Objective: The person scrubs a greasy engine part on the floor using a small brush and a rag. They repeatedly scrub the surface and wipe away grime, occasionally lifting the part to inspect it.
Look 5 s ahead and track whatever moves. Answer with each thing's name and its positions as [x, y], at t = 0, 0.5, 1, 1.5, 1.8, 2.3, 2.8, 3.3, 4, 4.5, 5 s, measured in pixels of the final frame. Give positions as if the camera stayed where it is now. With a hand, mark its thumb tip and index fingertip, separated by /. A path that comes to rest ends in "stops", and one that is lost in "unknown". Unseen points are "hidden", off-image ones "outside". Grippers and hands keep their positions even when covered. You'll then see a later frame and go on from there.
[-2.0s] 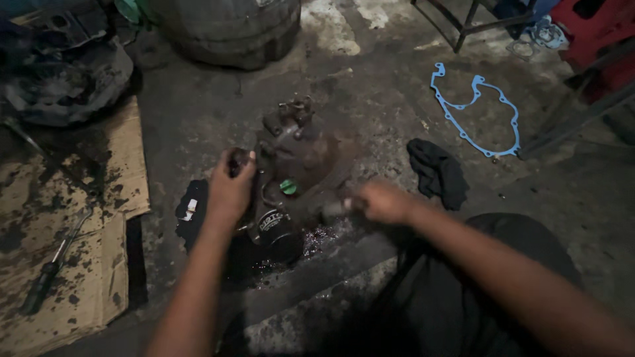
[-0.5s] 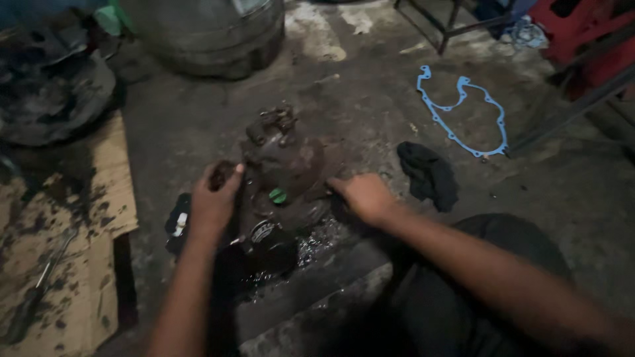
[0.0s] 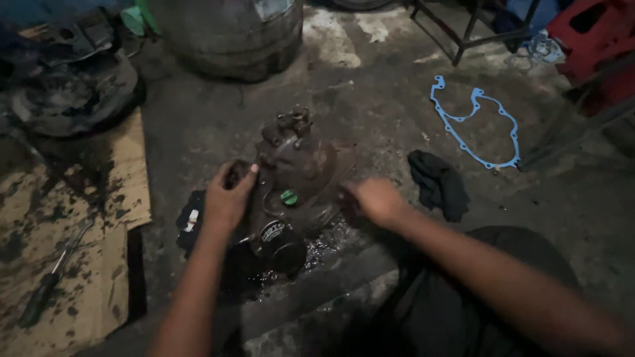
small dark cleaning brush: [346, 197] [347, 201] [347, 203] [347, 206] [348, 199] [350, 202] [353, 192] [336, 206] [334, 213] [326, 219] [320, 218]
right hand: [356, 206]/[346, 189] [355, 204]/[347, 193] [361, 203]/[344, 191] [365, 210]/[344, 195] [363, 203]/[348, 194] [350, 205]/[356, 202] [361, 199]/[358, 196] [347, 222]/[346, 219] [341, 231]/[338, 225] [329, 226]/[337, 212] [321, 228]/[323, 222]

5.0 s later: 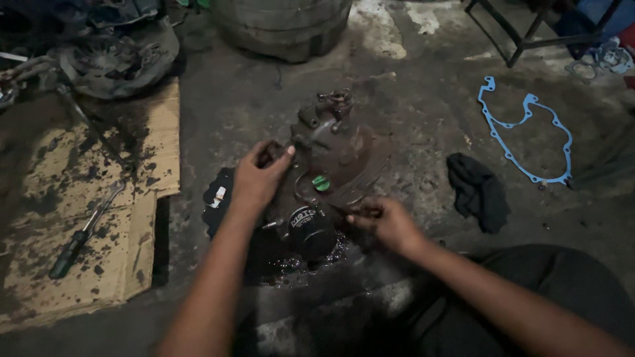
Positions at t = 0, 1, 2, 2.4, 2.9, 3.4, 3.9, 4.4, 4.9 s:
small dark cleaning brush: [351, 210] [392, 170] [395, 163] [373, 193] [397, 178] [370, 200] [373, 195] [391, 183] [396, 166]
left hand: [292, 152]/[277, 145] [288, 152]/[277, 150] [294, 152]/[275, 146] [298, 160]/[278, 152] [300, 163]/[281, 157] [299, 156]/[281, 153] [306, 165]/[284, 152] [305, 170]/[283, 157] [307, 170]/[286, 158]
right hand: [351, 220]/[353, 215] [396, 180]/[395, 164] [405, 173]/[403, 161] [389, 201]/[381, 184] [396, 189]/[400, 189] [380, 205]/[377, 187] [368, 195]/[374, 190] [393, 183]/[393, 178] [393, 172]/[401, 166]

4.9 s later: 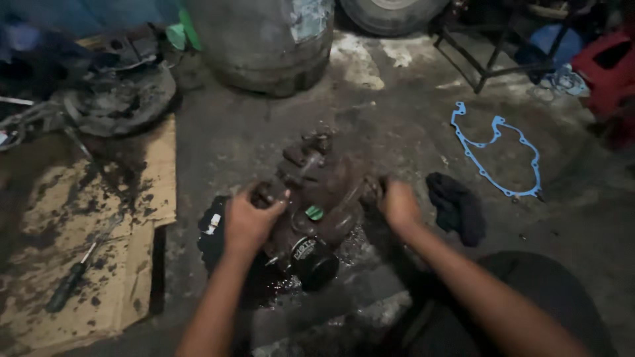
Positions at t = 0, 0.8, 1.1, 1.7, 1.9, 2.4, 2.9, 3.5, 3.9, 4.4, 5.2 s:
small dark cleaning brush: [376, 190] [357, 215] [338, 229] [346, 222] [340, 223] [332, 229] [325, 230] [328, 226] [331, 223] [326, 249] [326, 242]
left hand: [288, 201]/[269, 190] [289, 198]/[266, 183] stops
right hand: [374, 197]/[381, 190] [367, 223]/[368, 222] [351, 235]/[346, 223] [363, 230]/[351, 216] [353, 231]/[347, 221] [351, 240]/[341, 228] [327, 229]/[328, 227] [338, 235]/[331, 220] [343, 230]/[337, 217] [332, 255]/[328, 249] [333, 245]/[345, 241]

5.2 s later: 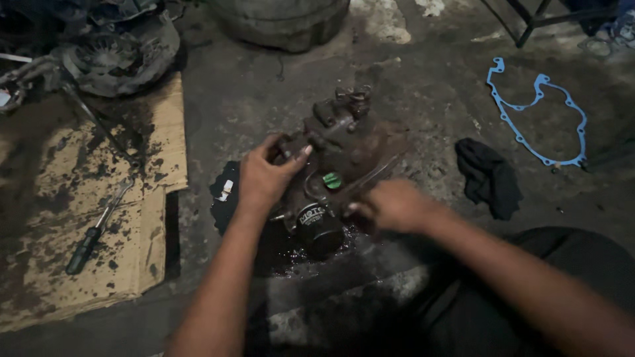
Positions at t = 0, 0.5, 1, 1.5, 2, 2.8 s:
small dark cleaning brush: [351, 208] [353, 198] [364, 191] [347, 203] [347, 201] [343, 212]
right hand: [358, 211]/[371, 208] [369, 209]/[360, 194] [372, 200]/[369, 182] [354, 209]/[349, 199] [357, 215]/[355, 203] [345, 209]/[347, 213]

